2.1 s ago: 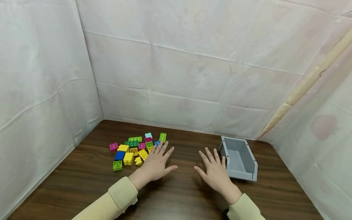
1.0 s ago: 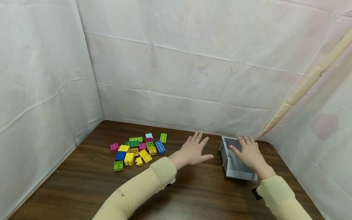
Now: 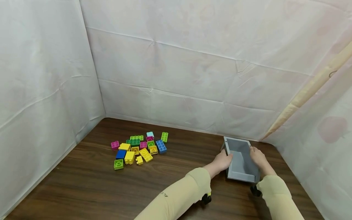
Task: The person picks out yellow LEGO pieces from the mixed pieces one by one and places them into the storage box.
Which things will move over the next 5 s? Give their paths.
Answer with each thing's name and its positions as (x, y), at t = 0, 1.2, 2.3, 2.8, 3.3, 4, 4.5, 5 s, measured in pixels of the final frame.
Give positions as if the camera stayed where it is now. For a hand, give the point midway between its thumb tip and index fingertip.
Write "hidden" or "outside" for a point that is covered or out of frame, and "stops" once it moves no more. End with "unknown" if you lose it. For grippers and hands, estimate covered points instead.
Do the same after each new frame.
gray plastic storage box: (241, 159) (234, 159) (219, 161) (214, 161) (207, 162) (197, 163) (191, 163) (185, 163)
left hand: (230, 152) (223, 153) (208, 153) (203, 154) (195, 155) (185, 155) (179, 156) (174, 155)
right hand: (253, 148) (247, 148) (232, 148) (227, 148) (220, 149) (210, 149) (205, 149) unknown

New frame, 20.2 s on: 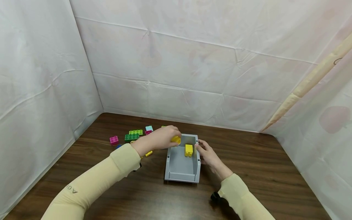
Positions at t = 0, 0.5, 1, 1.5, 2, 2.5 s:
smooth-topped yellow LEGO block: (176, 140) (181, 142) (181, 145) (181, 149) stops
left hand: (179, 143) (183, 147) (183, 150) (182, 153) stops

